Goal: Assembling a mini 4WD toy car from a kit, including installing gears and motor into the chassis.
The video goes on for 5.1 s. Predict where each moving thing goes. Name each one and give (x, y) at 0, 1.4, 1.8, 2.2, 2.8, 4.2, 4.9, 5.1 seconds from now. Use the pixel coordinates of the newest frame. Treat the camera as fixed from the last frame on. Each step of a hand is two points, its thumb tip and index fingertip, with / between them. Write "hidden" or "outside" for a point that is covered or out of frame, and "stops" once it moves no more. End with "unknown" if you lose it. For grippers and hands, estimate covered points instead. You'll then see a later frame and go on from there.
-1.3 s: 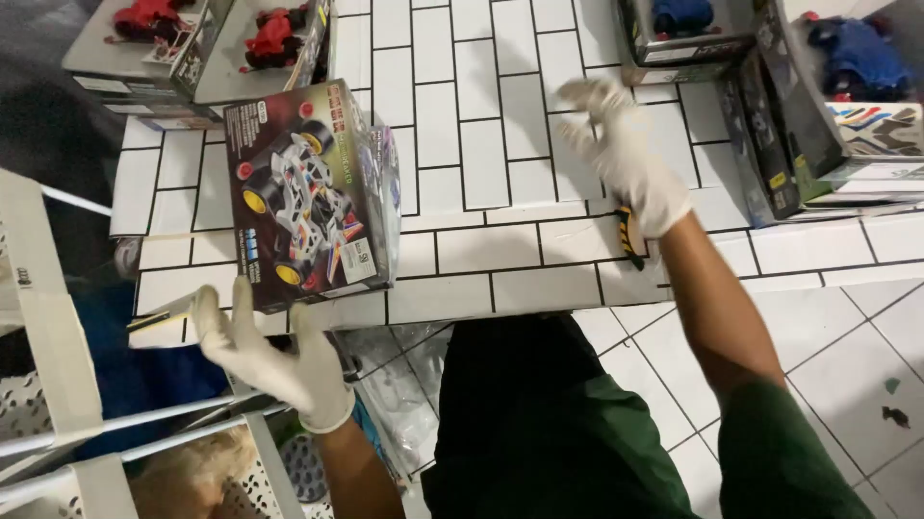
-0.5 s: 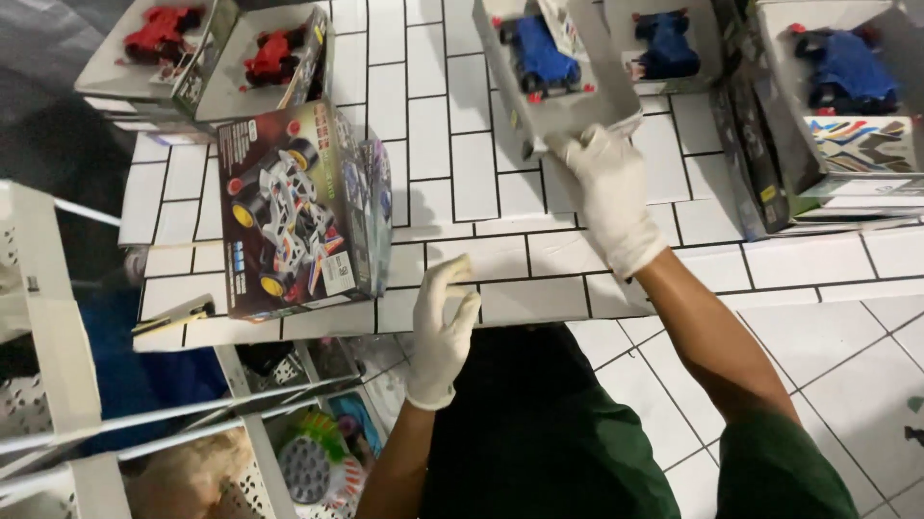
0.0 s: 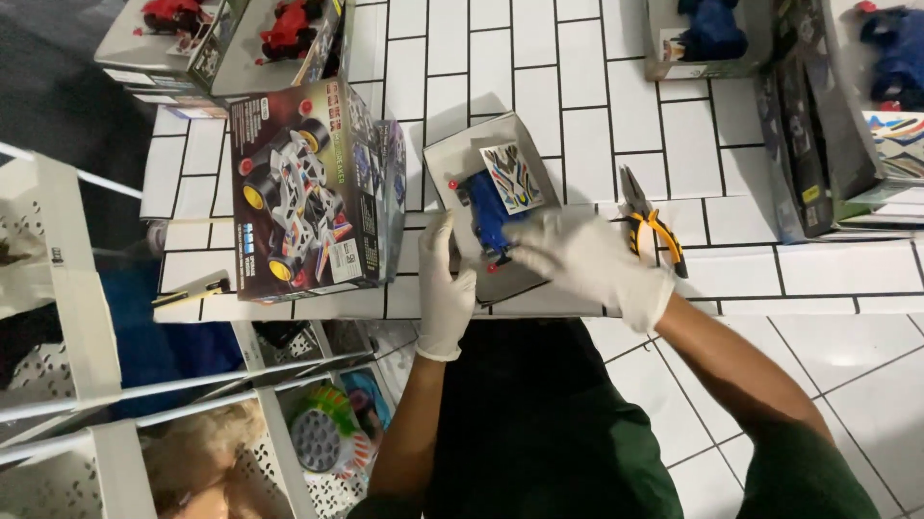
blue toy car body shell: (488, 213) (477, 204) (485, 208) (480, 208) (492, 207) (497, 190) (449, 157) (444, 145)
black toy car chassis: (487, 219) (474, 185) (481, 189) (477, 190) (486, 191) (491, 193) (447, 155) (440, 143)
left hand: (464, 255)/(446, 209) (500, 241)/(430, 193) (501, 249)/(451, 197) (495, 249)/(448, 197) (497, 253)/(466, 194) (466, 240)/(481, 189) (462, 186)/(405, 149) (455, 180)/(399, 147)
right hand: (513, 255)/(517, 239) (508, 170)/(514, 165) (507, 161)/(524, 179) (509, 180)/(509, 157) (507, 184)/(514, 181) (520, 176)/(510, 172) (507, 175)/(512, 179) (492, 203)/(501, 194)

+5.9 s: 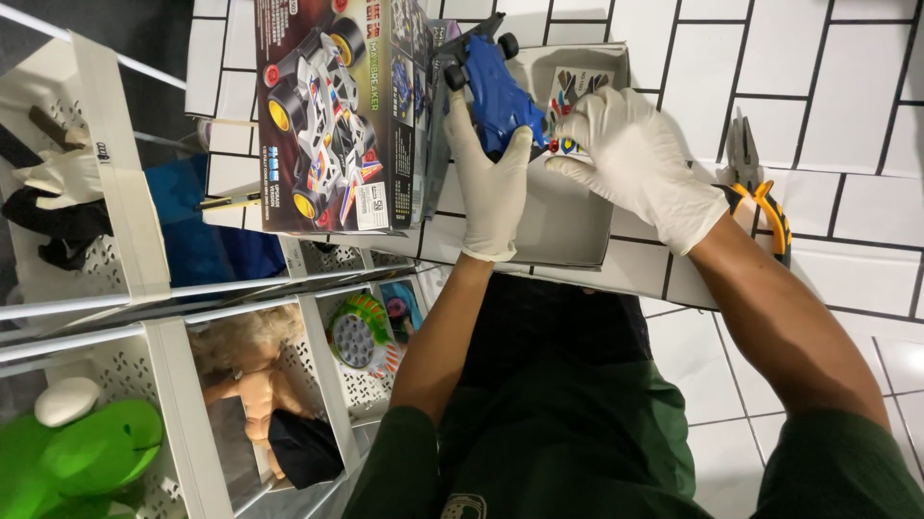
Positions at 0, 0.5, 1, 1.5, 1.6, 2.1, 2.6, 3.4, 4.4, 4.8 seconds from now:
blue toy car body shell: (500, 95) (488, 91) (493, 91) (488, 90) (488, 90) (507, 102) (506, 102) (522, 115) (546, 139) (566, 142)
black toy car chassis: (495, 92) (482, 91) (487, 91) (482, 92) (483, 92) (500, 103) (500, 102) (510, 107) (494, 129) (501, 160)
left hand: (522, 127)/(462, 86) (521, 112)/(455, 72) (532, 102)/(490, 82) (527, 101)/(487, 80) (528, 102)/(484, 79) (549, 114)/(535, 108) (546, 115)/(529, 105) (512, 107)/(487, 72) (492, 118)/(494, 139) (501, 147)/(514, 138)
right hand: (551, 165)/(593, 119) (551, 153)/(576, 139) (577, 154)/(563, 164) (555, 155)/(558, 146) (554, 150)/(565, 129) (560, 129)/(583, 119) (558, 128)/(575, 129) (541, 167)/(538, 110) (554, 183)/(537, 86) (596, 172)/(556, 98)

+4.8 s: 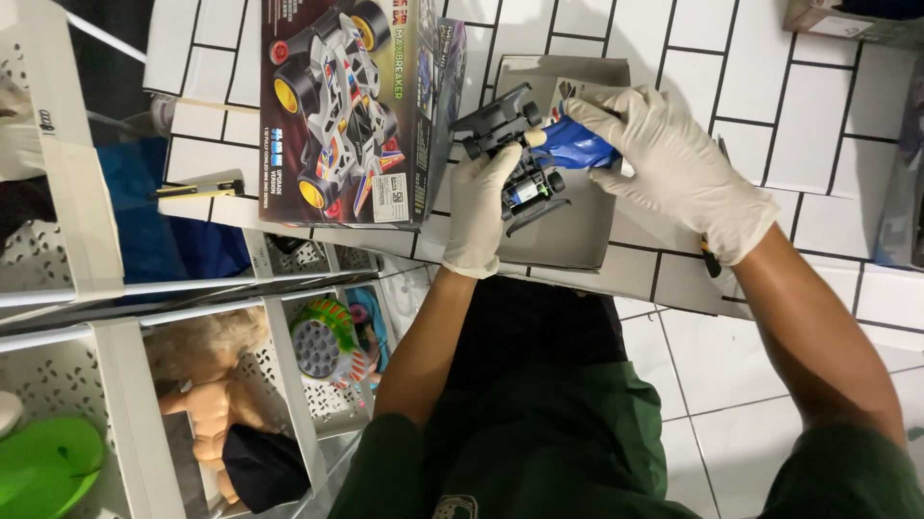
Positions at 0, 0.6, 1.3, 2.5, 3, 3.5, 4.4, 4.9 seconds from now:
blue toy car body shell: (576, 146) (598, 145) (593, 151) (587, 169) (593, 163) (595, 169) (600, 174) (610, 191)
black toy car chassis: (514, 159) (515, 187) (521, 180) (511, 179) (510, 179) (510, 181) (517, 191) (523, 200)
left hand: (517, 146)/(527, 138) (528, 191)/(553, 180) (518, 174)/(523, 164) (506, 162)/(531, 165) (506, 163)/(528, 153) (501, 166)/(524, 173) (512, 177)/(544, 176) (519, 184)/(547, 187)
right hand: (601, 177)/(573, 102) (623, 155)/(602, 100) (612, 170)/(592, 108) (604, 198)/(583, 130) (608, 196)/(599, 123) (614, 195)/(593, 136) (627, 198)/(620, 139) (616, 227)/(614, 167)

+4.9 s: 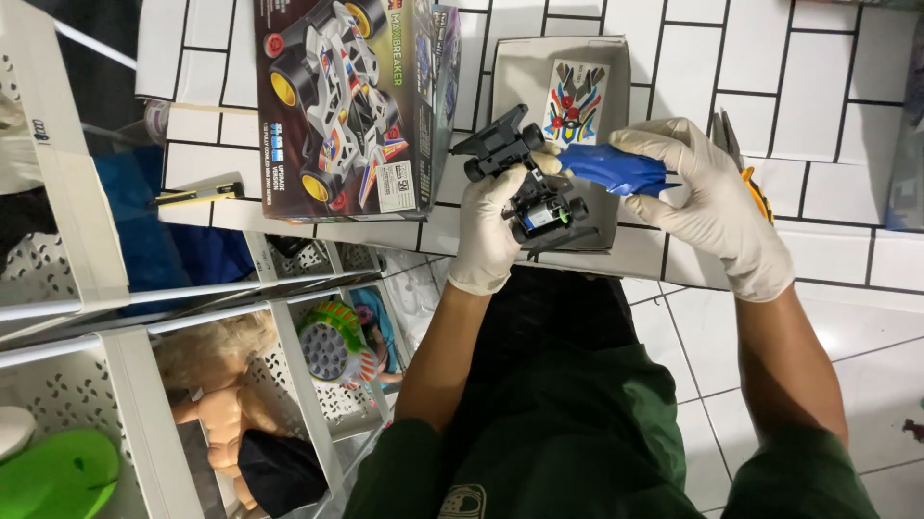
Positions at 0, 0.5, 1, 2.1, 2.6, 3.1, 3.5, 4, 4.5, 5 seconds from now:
blue toy car body shell: (615, 169) (613, 154) (591, 143) (588, 204) (558, 153) (567, 130) (572, 113) stops
black toy car chassis: (527, 183) (529, 178) (542, 196) (524, 196) (528, 166) (506, 164) (544, 181) (541, 167) (522, 154) (556, 158)
left hand: (522, 167)/(551, 168) (516, 162)/(545, 161) (546, 172)/(551, 155) (535, 186)/(559, 183) (537, 157)/(560, 150) (514, 141)/(522, 134) (551, 168)/(535, 155) (529, 135)/(524, 127) (492, 108)/(490, 104) (541, 132)/(538, 124)
right hand: (624, 205)/(618, 143) (630, 180)/(630, 122) (578, 202)/(613, 111) (559, 140)/(554, 134) (587, 118)/(561, 78) (590, 152)/(595, 98) (556, 149)/(569, 141) (544, 182)/(563, 177) (561, 155)/(578, 155) (570, 124)/(572, 124)

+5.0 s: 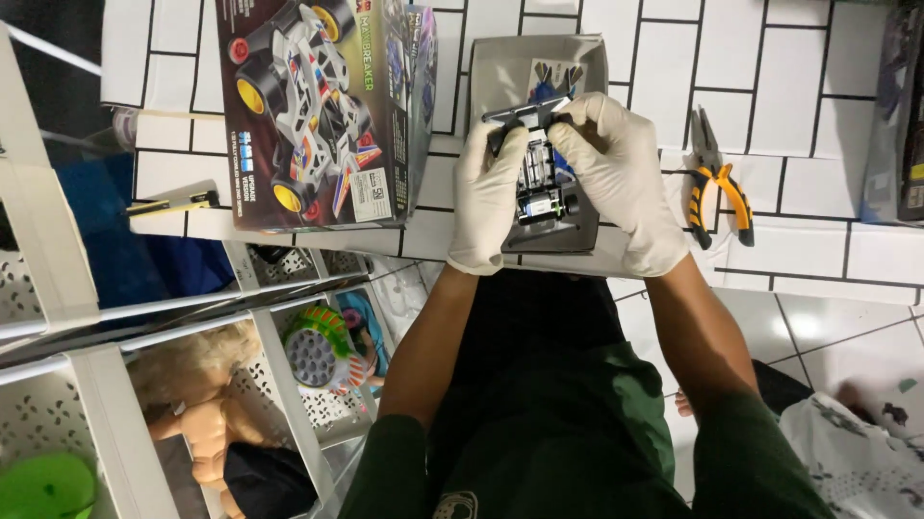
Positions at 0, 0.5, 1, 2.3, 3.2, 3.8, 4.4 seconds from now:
left hand: (523, 136)/(519, 128) (536, 130)/(527, 130) (495, 155)/(506, 131) (537, 185)/(535, 157) (554, 183)/(540, 178) (569, 186)/(562, 186) (532, 172)/(565, 164)
right hand: (551, 128)/(554, 127) (575, 97)/(572, 86) (603, 99)/(581, 48) (601, 154)/(578, 96) (554, 183)/(562, 172) (575, 183)/(577, 172) (609, 171)/(579, 151)

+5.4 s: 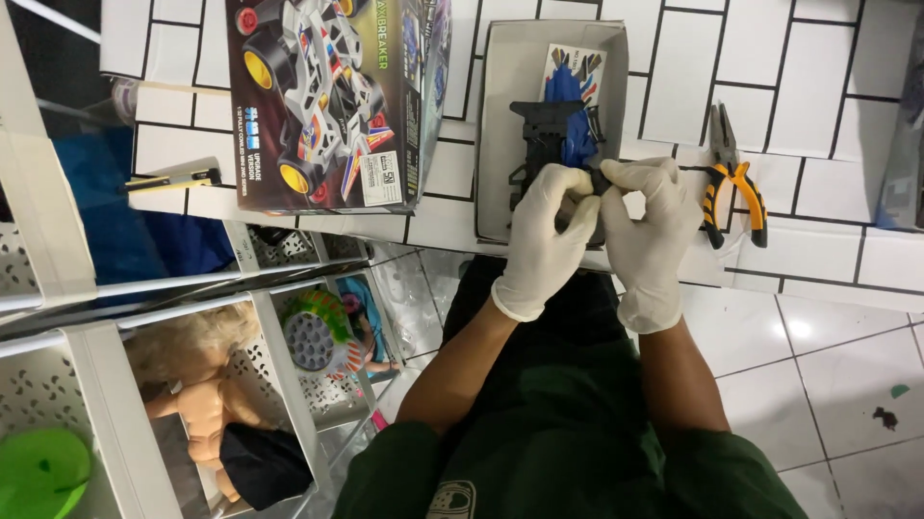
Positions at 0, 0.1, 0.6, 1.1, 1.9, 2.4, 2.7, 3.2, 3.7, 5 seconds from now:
left hand: (594, 195)/(590, 190) (590, 192)/(588, 187) (536, 172)/(515, 149) (555, 179)/(543, 136) (574, 195)/(536, 138) (553, 184)/(533, 138) (553, 179)/(534, 134) (530, 179)/(519, 132) (516, 164)/(503, 123) (559, 178)/(546, 165)
right hand: (611, 175)/(604, 170) (611, 174)/(607, 163) (588, 130)/(583, 83) (592, 123)/(603, 98) (564, 143)/(566, 126) (560, 146)/(548, 126) (579, 137)/(557, 116) (561, 153)/(562, 137) (566, 179)/(571, 155) (585, 179)/(590, 164)

